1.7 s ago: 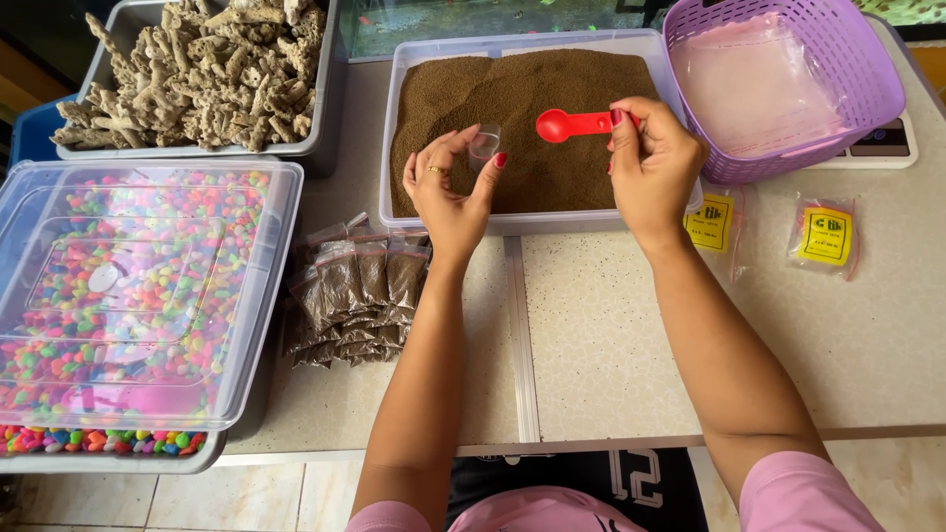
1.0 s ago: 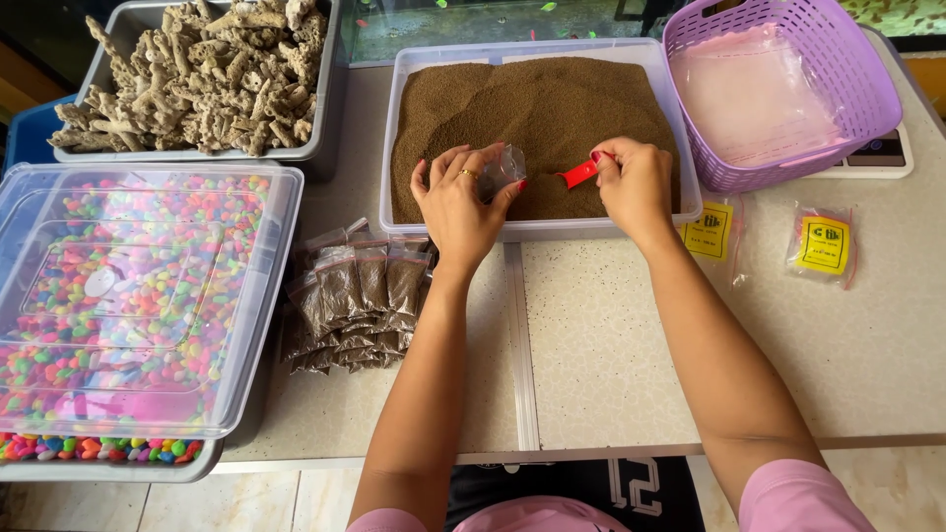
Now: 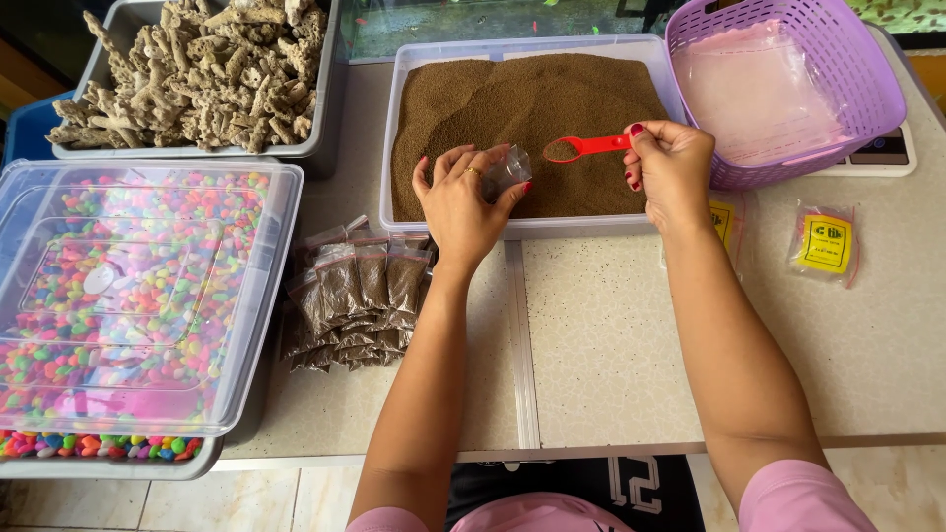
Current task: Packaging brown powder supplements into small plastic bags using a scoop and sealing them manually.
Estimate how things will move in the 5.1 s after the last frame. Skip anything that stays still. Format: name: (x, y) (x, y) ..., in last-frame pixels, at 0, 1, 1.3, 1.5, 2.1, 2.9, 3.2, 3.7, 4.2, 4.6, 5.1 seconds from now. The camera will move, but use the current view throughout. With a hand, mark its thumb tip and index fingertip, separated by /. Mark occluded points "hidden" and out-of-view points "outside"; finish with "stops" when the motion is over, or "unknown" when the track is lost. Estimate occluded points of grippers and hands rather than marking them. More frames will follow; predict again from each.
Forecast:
red plastic measuring scoop: (590, 145) (564, 155) (559, 159) (557, 159) (551, 161) (547, 160) (594, 133) (577, 168) (583, 158) (586, 147) (572, 149)
right hand: (635, 128)/(627, 129) (602, 139)/(593, 136) (592, 144)/(583, 140) (588, 146)/(579, 141) (579, 147)/(572, 145) (572, 149)/(562, 155) (634, 119)/(624, 117) (593, 151)/(586, 155) (622, 140)/(609, 142) (630, 132)/(621, 132) (619, 132)/(609, 132)

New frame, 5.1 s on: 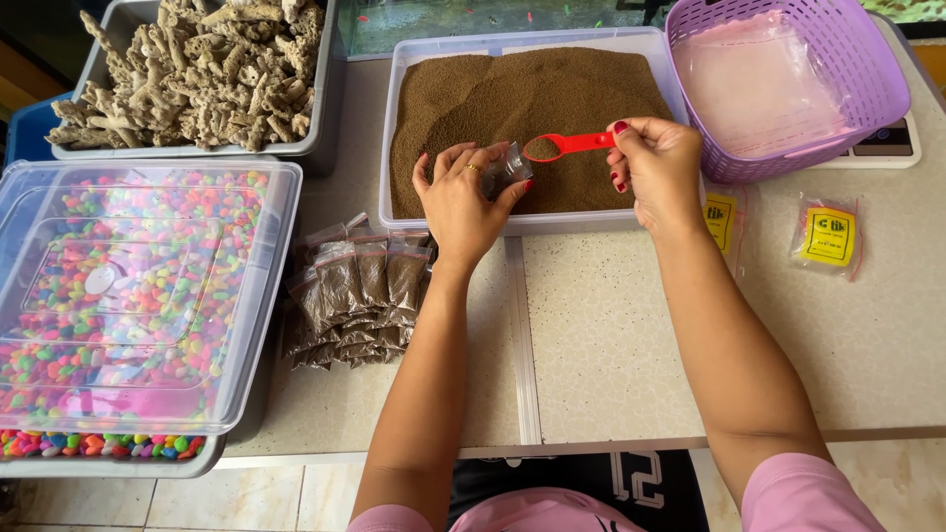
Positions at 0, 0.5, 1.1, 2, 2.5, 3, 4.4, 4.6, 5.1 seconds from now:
red plastic measuring scoop: (572, 143) (565, 149) (553, 155) (541, 161) (576, 160) (567, 183) stops
small clear zip bag: (506, 167) (504, 167) (503, 168) (500, 168) (496, 152) (511, 168) (559, 259) stops
left hand: (527, 188)/(503, 151) (529, 188)/(505, 152) (529, 189)/(505, 153) (526, 185)/(501, 151) (516, 159)/(495, 126) (538, 178)/(508, 142) (554, 249)/(551, 243) (547, 247)/(546, 244) (541, 244)/(541, 243)
right hand: (619, 126)/(609, 126) (607, 130)/(597, 130) (585, 141)/(576, 140) (564, 156)/(558, 157) (596, 145)/(593, 144) (585, 178)/(581, 176) (548, 274)/(546, 246) (554, 266)/(554, 241) (581, 247)/(578, 243)

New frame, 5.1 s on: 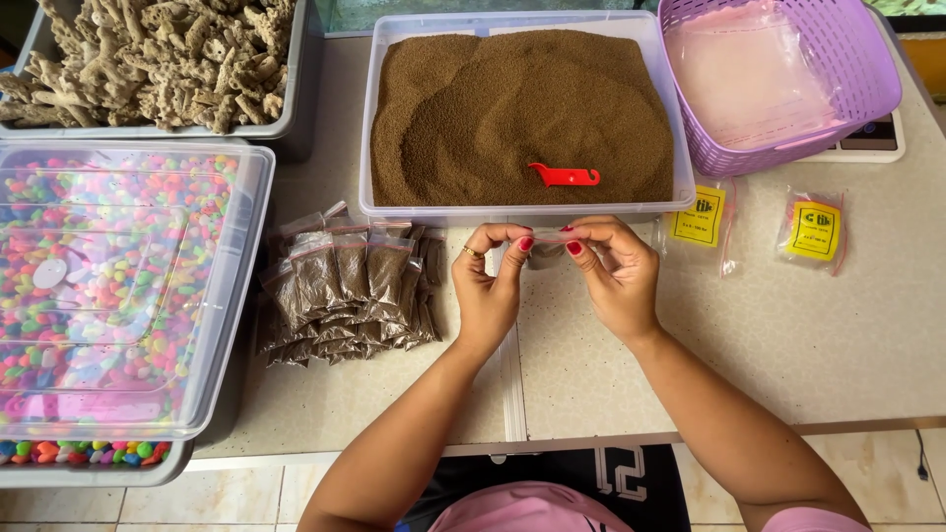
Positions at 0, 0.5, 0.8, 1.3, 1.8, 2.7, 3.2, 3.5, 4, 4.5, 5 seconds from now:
left hand: (530, 235)/(531, 234) (534, 237)/(532, 235) (545, 242)/(537, 226) (547, 244)/(547, 243) (549, 247)/(549, 247) (548, 248)/(547, 251) (547, 248)/(545, 253) (548, 247)/(546, 254) (545, 246)/(545, 244) stops
right hand: (572, 238)/(568, 235) (574, 237)/(570, 239) (576, 236)/(573, 240) (561, 244)/(560, 242) (565, 243)/(564, 246) (557, 248)/(556, 249) (555, 251)/(555, 251) (557, 249)/(556, 251) (566, 241)/(567, 245) (560, 246)/(560, 248) (558, 248)/(558, 247)

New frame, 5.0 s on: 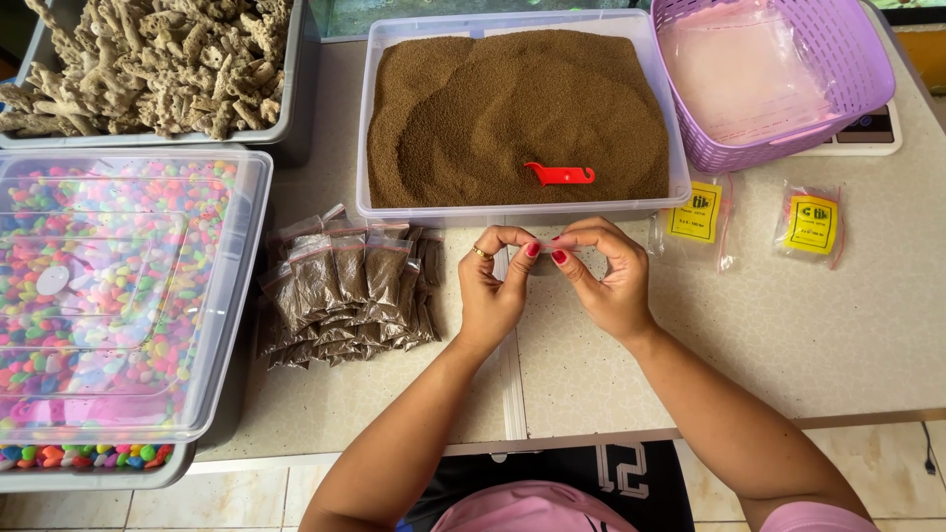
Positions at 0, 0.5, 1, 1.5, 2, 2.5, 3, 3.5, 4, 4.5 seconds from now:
left hand: (536, 242)/(535, 245) (549, 248)/(546, 233) (538, 242)/(541, 247) (543, 244)/(548, 241) (575, 267)/(564, 251) (564, 260)/(553, 254) (552, 248)/(553, 242) (553, 246)/(554, 240) (544, 243)/(545, 246) (534, 234)/(544, 240)
right hand: (555, 245)/(555, 244) (559, 243)/(560, 247) (556, 243)/(555, 244) (563, 240)/(563, 247) (570, 233)/(568, 239) (573, 226)/(571, 231) (559, 240)/(559, 243) (560, 239)/(559, 242) (549, 246)/(551, 244) (563, 234)/(561, 240)

